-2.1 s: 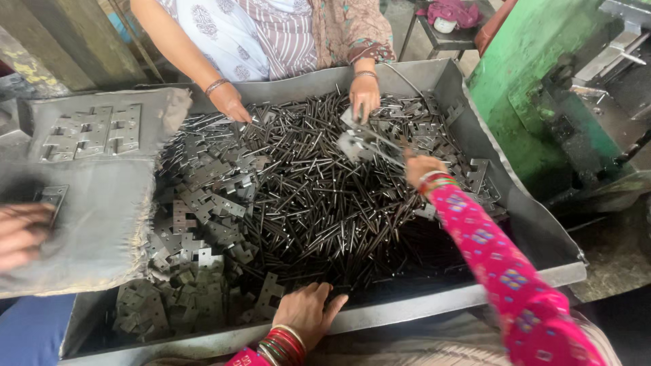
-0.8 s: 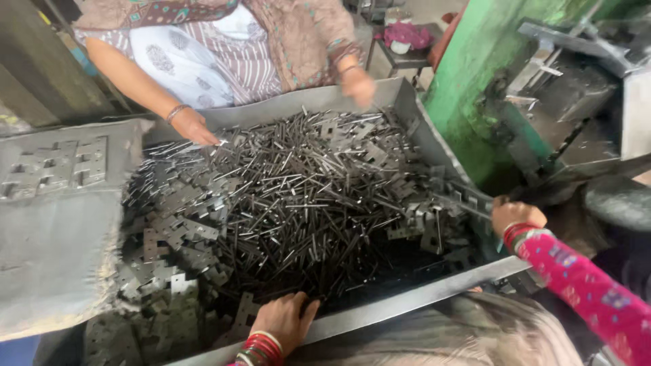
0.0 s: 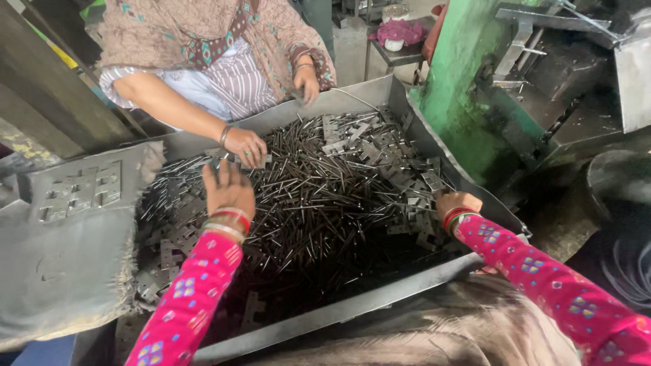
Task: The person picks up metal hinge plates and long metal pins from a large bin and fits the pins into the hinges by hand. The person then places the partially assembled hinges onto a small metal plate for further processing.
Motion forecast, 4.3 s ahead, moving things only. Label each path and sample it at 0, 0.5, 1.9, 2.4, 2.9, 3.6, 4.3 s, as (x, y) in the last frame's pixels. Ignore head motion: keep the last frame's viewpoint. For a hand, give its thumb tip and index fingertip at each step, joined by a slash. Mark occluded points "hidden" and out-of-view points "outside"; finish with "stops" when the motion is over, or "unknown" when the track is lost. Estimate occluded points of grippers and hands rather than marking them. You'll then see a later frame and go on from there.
bent metal wire tongs: (419, 191) (447, 223) (399, 214) (398, 221) (394, 234) (390, 236) (388, 240)
left hand: (247, 196)/(239, 177) (226, 320)/(214, 306) (222, 319)/(212, 314) (222, 320)/(212, 312) (222, 316)/(217, 302) (218, 313)/(218, 305) (203, 293)/(211, 284)
right hand: (442, 203)/(445, 202) (488, 229)/(490, 223) (432, 256)/(440, 241) (429, 257)/(438, 246) (428, 259)/(436, 249) (423, 262)/(435, 257) (420, 264)/(434, 260)

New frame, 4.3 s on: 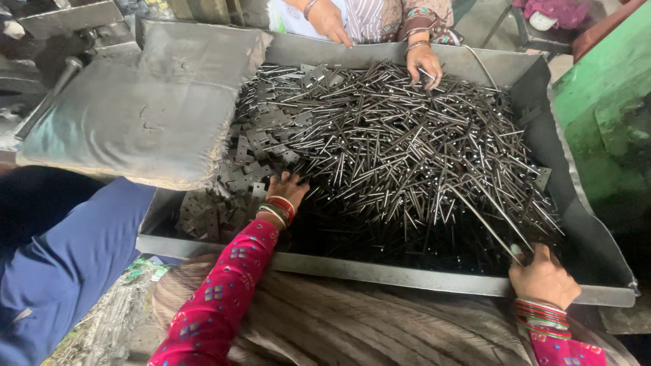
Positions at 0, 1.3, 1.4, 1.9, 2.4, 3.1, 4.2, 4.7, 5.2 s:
bent metal wire tongs: (490, 219) (502, 199) (477, 197) (362, 203) (454, 124) (480, 123) (421, 178) (460, 162) (406, 231)
left hand: (295, 198)/(302, 193) (329, 192)/(319, 182) (361, 210)/(361, 205) (367, 211)/(372, 203) (438, 145)/(442, 125) (455, 141)/(457, 121) (372, 193)/(403, 163) (443, 177)/(433, 175) (360, 240)/(381, 223)
right hand: (518, 253)/(535, 255) (508, 246)/(494, 245) (483, 237)/(457, 241) (466, 235)/(476, 239) (492, 230)/(506, 235) (505, 236)/(518, 241) stops

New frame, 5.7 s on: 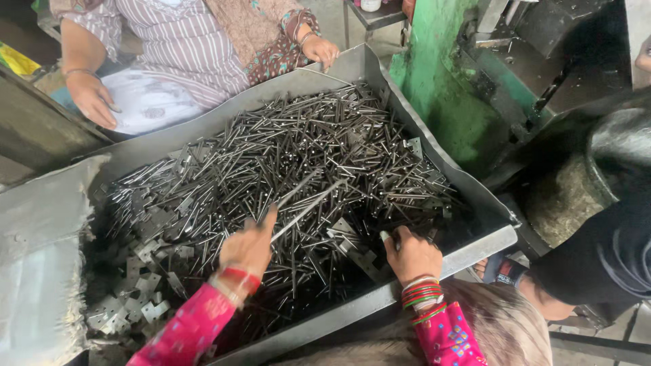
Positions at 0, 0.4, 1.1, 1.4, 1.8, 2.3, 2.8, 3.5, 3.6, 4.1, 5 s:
bent metal wire tongs: (299, 204) (285, 200) (258, 301) (245, 197) (245, 302) (331, 171) (315, 249) (366, 157) (381, 157) (368, 185) (255, 270)
left hand: (259, 244)/(269, 208) (261, 222)/(266, 200) (218, 340)/(229, 300) (228, 239)/(226, 213) (209, 352)/(215, 306) (297, 207)/(303, 186) (279, 273)/(293, 246) (369, 171)/(360, 170) (384, 172)/(378, 168) (342, 205)/(350, 193) (214, 304)/(229, 265)
right hand: (385, 238)/(399, 238) (387, 238)/(400, 237) (385, 236)/(400, 235) (385, 235)/(399, 237) (385, 236)/(399, 235) (387, 238)/(403, 237) (388, 234)/(403, 236) (401, 232)/(414, 226) (403, 233)/(414, 226) (409, 234)/(421, 235) (419, 234)/(424, 234)

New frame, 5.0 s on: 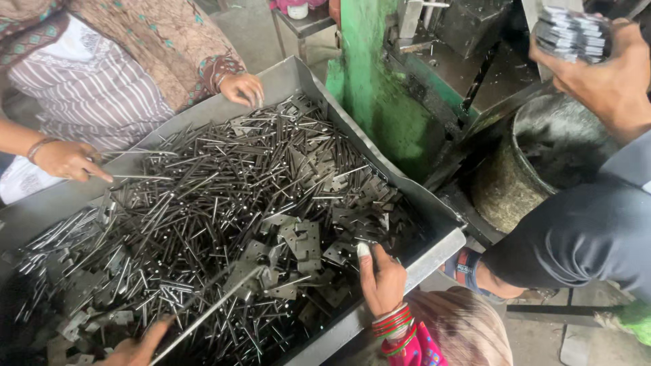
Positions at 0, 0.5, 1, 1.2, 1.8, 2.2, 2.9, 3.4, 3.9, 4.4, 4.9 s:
bent metal wire tongs: (196, 310) (317, 187) (351, 193) (347, 207) (300, 262) (241, 292) (320, 213) (275, 294) (241, 291) (236, 313) (201, 338)
left hand: (147, 362)/(163, 311) (310, 208)/(308, 195) (354, 201)/(343, 216) (333, 220)/(325, 223) (257, 317)/(270, 271) (203, 346)/(212, 298) (315, 237)/(318, 227) (223, 324)/(242, 290) (197, 347)/(208, 296) outside/(236, 357) outside
right hand: (364, 251)/(369, 249) (371, 251)/(373, 255) (377, 252)/(377, 259) (383, 256)/(384, 260) (387, 257)/(394, 240) (392, 250)/(399, 234) (394, 253)/(398, 236) (388, 253)/(397, 234) (379, 250)/(383, 233) (355, 263)/(354, 258) (214, 356)/(209, 344)

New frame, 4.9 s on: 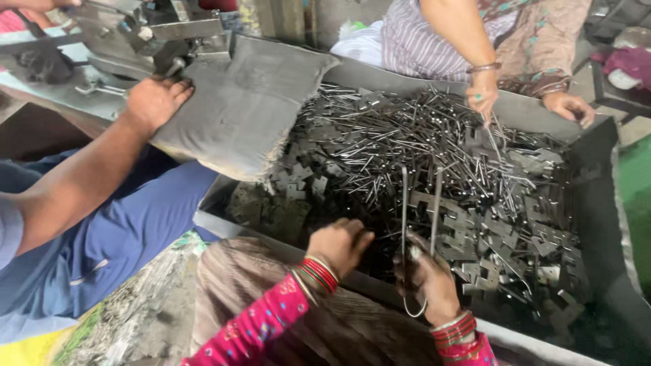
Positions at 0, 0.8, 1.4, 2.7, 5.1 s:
bent metal wire tongs: (419, 236) hidden hidden hidden (393, 242)
left hand: (369, 235)/(355, 235) (268, 200)/(264, 177) (276, 196)/(263, 168) (260, 174)/(268, 162) (321, 240)/(322, 236)
right hand: (421, 254)/(415, 245) (313, 203)/(312, 186) (328, 215)/(319, 189) (325, 205)/(316, 183) (398, 256)/(411, 228)

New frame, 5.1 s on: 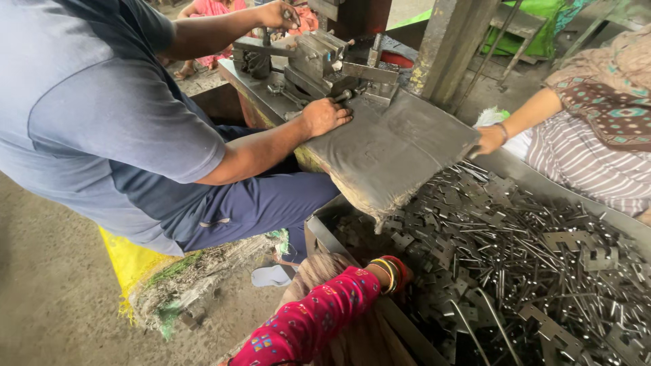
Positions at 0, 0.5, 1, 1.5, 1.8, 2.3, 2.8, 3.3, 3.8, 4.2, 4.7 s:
bent metal wire tongs: (483, 330) (539, 309) (582, 297) (549, 296) (531, 285) (486, 251) stops
notched metal hinge plate: hidden hidden (486, 281) (486, 284) (474, 211) (473, 230) (477, 256) (469, 245) (470, 243) (484, 276) (422, 118)
notched metal hinge plate: hidden hidden hidden hidden hidden (603, 350) outside (547, 280) outside (495, 276) (426, 116)
long metal hinge pin: hidden hidden hidden hidden hidden hidden hidden hidden (580, 302) (496, 270) (424, 117)
left hand: (400, 286)/(401, 283) (425, 266)/(430, 252) (488, 274)/(490, 269) (477, 276)/(475, 268) (468, 208)/(468, 207) (460, 232)/(464, 219) (464, 255)/(471, 247) (458, 243)/(461, 235) (464, 237)/(466, 236) (490, 278)/(486, 263) (407, 146)/(410, 136)
right hand: (485, 348)/(514, 327) outside outside outside (517, 357)/(556, 362) (569, 356)/(596, 358) outside/(650, 363) (530, 286)/(550, 296) (626, 319)/(621, 324) (516, 269)/(503, 270) (547, 315)/(557, 300)

